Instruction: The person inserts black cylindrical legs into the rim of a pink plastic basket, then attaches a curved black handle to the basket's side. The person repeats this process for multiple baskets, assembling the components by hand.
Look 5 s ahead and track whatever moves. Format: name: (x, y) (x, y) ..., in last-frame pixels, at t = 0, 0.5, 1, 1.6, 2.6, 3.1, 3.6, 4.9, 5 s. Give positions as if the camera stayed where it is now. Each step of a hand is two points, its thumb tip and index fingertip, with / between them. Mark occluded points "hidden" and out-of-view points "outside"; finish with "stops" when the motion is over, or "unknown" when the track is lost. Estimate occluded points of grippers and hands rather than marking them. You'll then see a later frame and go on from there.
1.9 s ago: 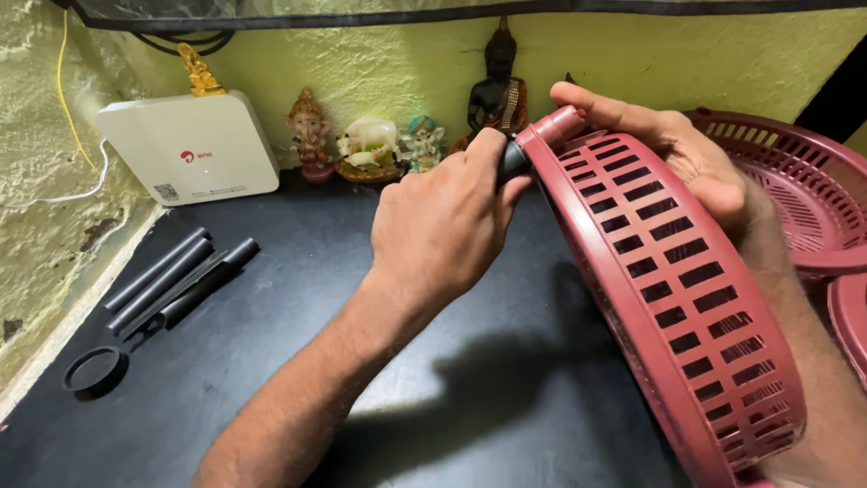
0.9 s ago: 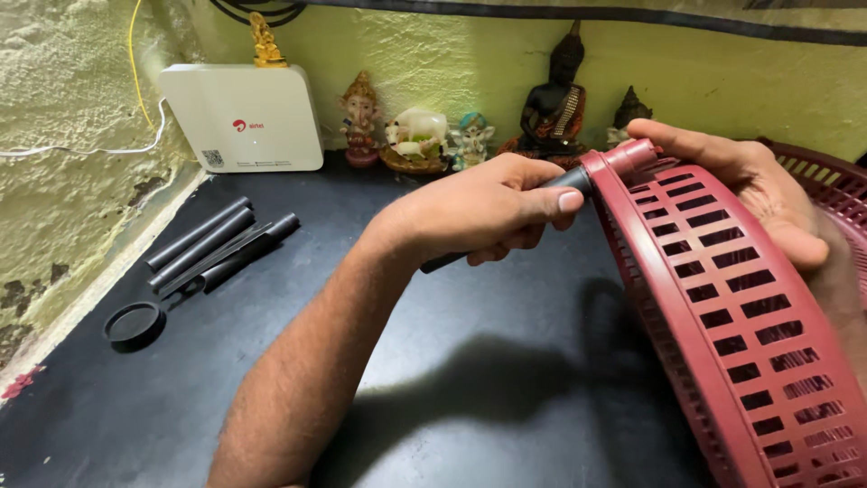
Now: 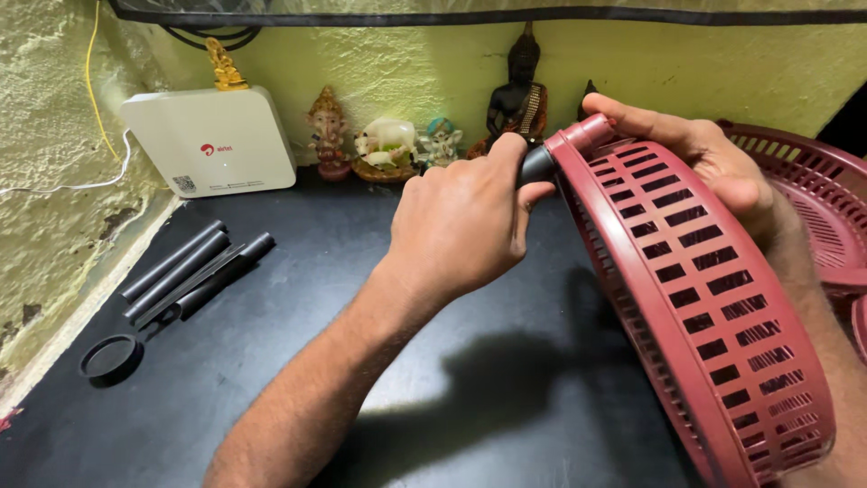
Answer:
pink plastic basket: (698, 298) (702, 306) (664, 327) (579, 278) (445, 230) (521, 293) (485, 259) (460, 306) (466, 272)
black plastic tube leg: (534, 164) (538, 171) (454, 239) (460, 152) (350, 173) (411, 71) (482, 90) (510, 104) (510, 108)
black plastic tube leg: hidden hidden hidden (509, 453) (529, 286) (536, 229) (638, 135) (560, 266) (570, 236)
left hand: (539, 189)/(506, 171) (552, 198)/(519, 170) (518, 194)/(538, 216) (472, 177)/(483, 137) (612, 386)/(598, 359) (517, 221)/(506, 194) (450, 174)/(469, 88) (471, 150)/(455, 144) (394, 88)/(422, 98)
right hand: (718, 195)/(591, 107) (703, 189)/(603, 114) (724, 235)/(574, 151) (703, 251)/(628, 78) (530, 323)/(512, 294) (535, 267)/(521, 238) (665, 147)/(650, 118) (534, 289)/(552, 196) (549, 259)/(577, 180)

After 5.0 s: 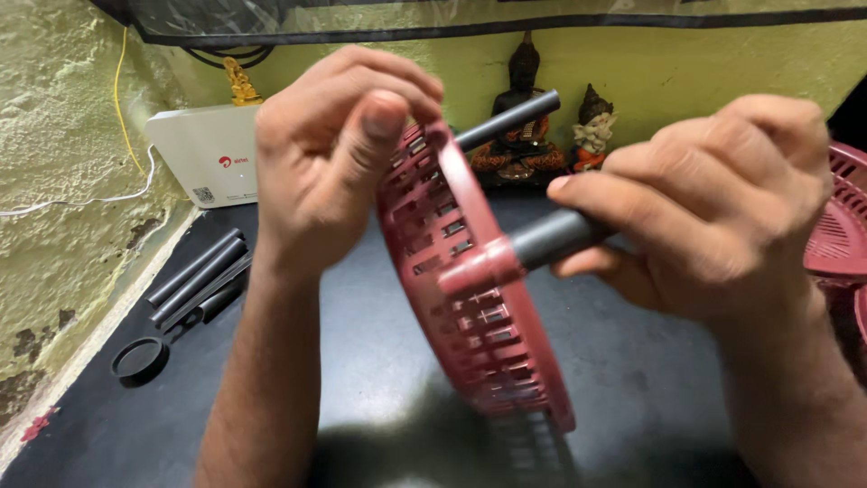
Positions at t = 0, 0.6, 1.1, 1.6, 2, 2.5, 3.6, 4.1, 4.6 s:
pink plastic basket: (471, 278) (542, 259) (550, 284) (542, 292) (535, 297) (520, 306) (466, 227) (474, 269) (459, 288)
black plastic tube leg: (562, 236) (683, 101) (664, 109) (652, 129) (644, 135) hidden (571, 188) (587, 158) (578, 182)
left hand: (397, 104)/(424, 113) (395, 105)/(464, 109) (422, 127)/(473, 110) (442, 150)/(473, 151) (442, 156)/(465, 171) (445, 166)/(473, 144) (425, 86)/(448, 79) (527, 172)/(531, 101) (521, 205)/(539, 151)
right hand: (545, 259)/(571, 186) (656, 127)/(668, 103) (623, 122)/(651, 94) (600, 141)/(632, 119) (609, 153)/(605, 122) (646, 165)/(592, 176) (541, 207)/(561, 151) (554, 169)/(584, 132) (547, 195)/(570, 175)

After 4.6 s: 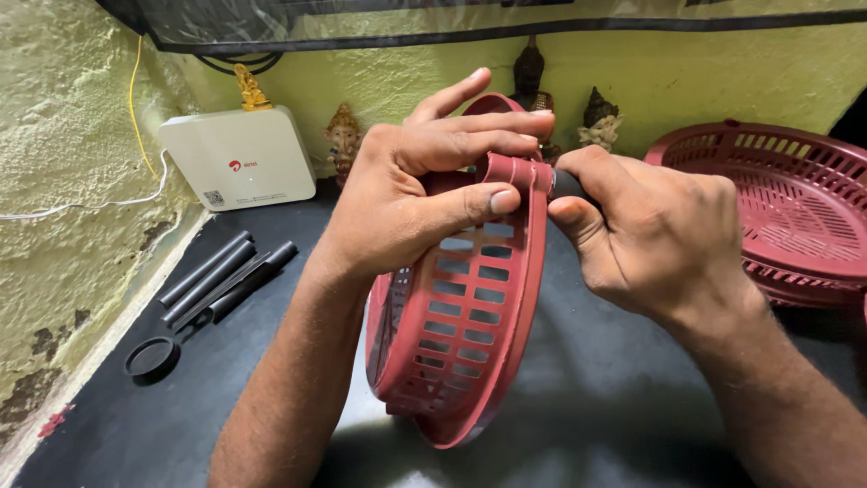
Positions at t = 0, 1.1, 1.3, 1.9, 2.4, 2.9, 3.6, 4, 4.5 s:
pink plastic basket: (461, 291) (424, 310) (431, 309) (435, 338) (439, 310) (463, 325) (457, 334) (477, 335) (562, 367)
black plastic tube leg: hidden (491, 237) (508, 238) hidden hidden hidden hidden hidden (527, 129)
black plastic tube leg: (569, 186) (556, 166) (562, 173) (568, 202) (541, 171) (562, 186) (551, 197) (573, 208) (624, 249)
left hand: (513, 210)/(530, 156) (448, 177)/(453, 129) (462, 190)/(466, 137) (478, 210)/(490, 157) (453, 175)/(464, 135) (493, 199)/(500, 162) (492, 204)/(509, 181) (517, 240)/(534, 197) (568, 376)/(596, 218)
right hand: (540, 199)/(565, 178) (551, 183)/(582, 143) (556, 190)/(593, 162) (592, 196)/(598, 227) (517, 184)/(543, 149) (542, 198)/(565, 168) (555, 199)/(563, 212) (590, 204)/(577, 232) (600, 269)/(618, 179)

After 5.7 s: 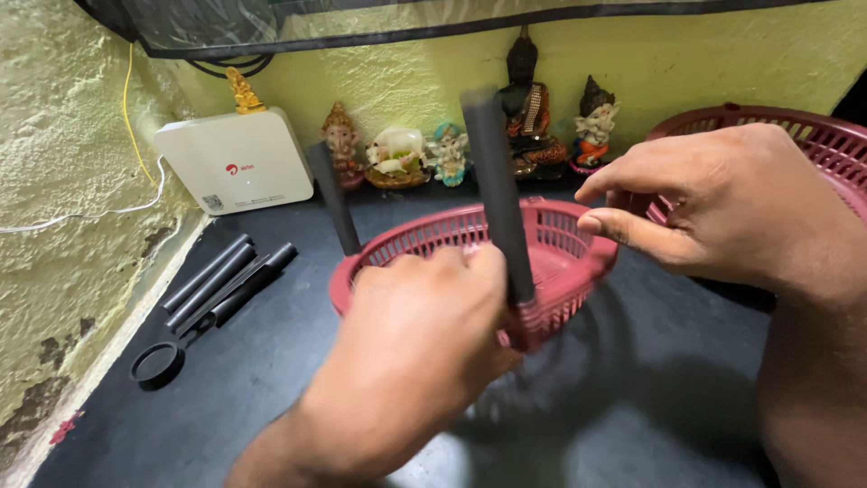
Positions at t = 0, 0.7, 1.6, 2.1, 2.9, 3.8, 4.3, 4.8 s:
pink plastic basket: (508, 271) (493, 298) (484, 304) (522, 291) (511, 304) (504, 290) stops
black plastic tube leg: (333, 198) (356, 290) (436, 339) (639, 324) (647, 279) (575, 127) stops
black plastic tube leg: (499, 197) (640, 303) (643, 178) (570, 146) (463, 151) (349, 201) stops
black plastic tube leg: (253, 283) (253, 283) (253, 283) (253, 283) (253, 283) (266, 269) (286, 267) (355, 200)
left hand: (517, 350)/(477, 294) (401, 222)/(368, 175) (440, 222)/(434, 171) (426, 235)/(409, 197) (430, 258)/(409, 238) (282, 261)/(263, 245) (321, 239)/(299, 215) (431, 219)/(437, 176)
right hand: (592, 225)/(592, 196) (611, 277)/(595, 198) (510, 385)/(449, 245) (634, 261)/(597, 221) (648, 259)/(631, 190) (533, 240)/(519, 189) (538, 254)/(533, 211) (500, 262)/(468, 171)

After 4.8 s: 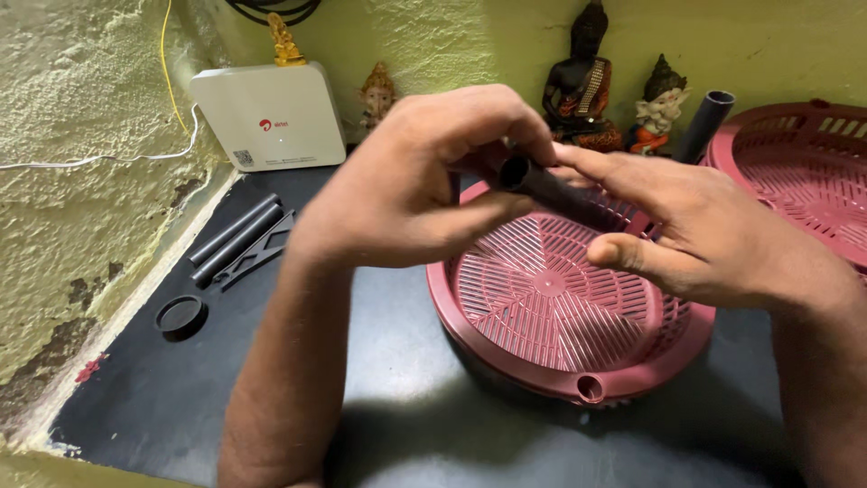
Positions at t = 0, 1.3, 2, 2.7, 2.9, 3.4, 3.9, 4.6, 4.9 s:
black plastic tube leg: (562, 194) (617, 165) (607, 175) (620, 144) (620, 135) (616, 133) (638, 137) (616, 149) (577, 165)
left hand: (524, 204)/(543, 156) (534, 157)/(544, 128) (534, 206)/(556, 145) (525, 143)/(526, 98) (522, 112)/(519, 93) (518, 118)/(510, 102) (517, 118)/(523, 105) (490, 132)/(494, 117) (407, 139)/(401, 130)
right hand: (586, 259)/(561, 150) (595, 190)/(617, 130) (608, 196)/(624, 144) (619, 184)/(625, 126) (625, 191)/(616, 107) (621, 188)/(616, 102) (636, 190)/(639, 112) (621, 195)/(620, 122) (591, 211)/(589, 138)

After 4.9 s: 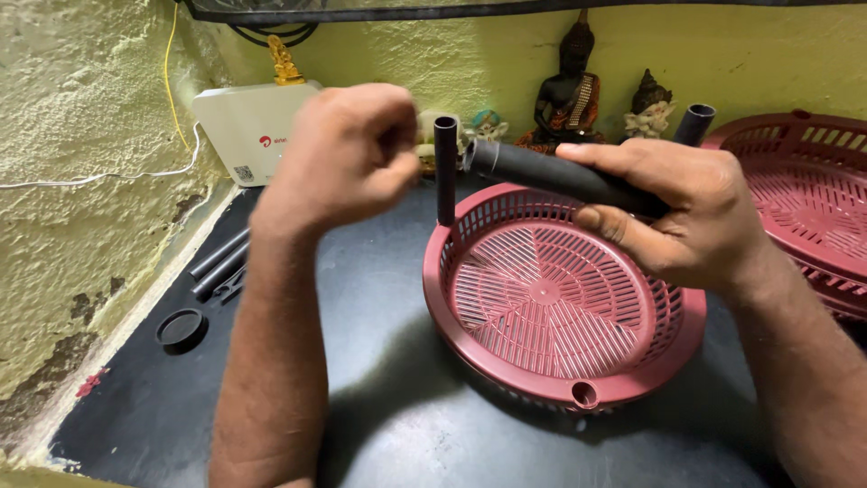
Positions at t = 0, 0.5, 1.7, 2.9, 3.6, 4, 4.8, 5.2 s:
black plastic tube leg: (562, 176) (567, 154) (560, 150) (569, 148) (560, 167) (557, 149) (564, 131) (554, 145)
left hand: (403, 153)/(396, 144) (468, 163)/(466, 138) (475, 127)/(477, 114) (462, 125)/(473, 111) (451, 146)/(451, 144) (452, 109)/(449, 106) (422, 114)/(406, 93) (450, 122)/(446, 75)
right hand: (579, 221)/(576, 151) (573, 196)/(584, 126) (567, 195)/(576, 124) (579, 191)/(591, 122) (579, 209)/(577, 148) (579, 192)/(583, 133) (575, 179)/(588, 122) (577, 190)/(597, 131)

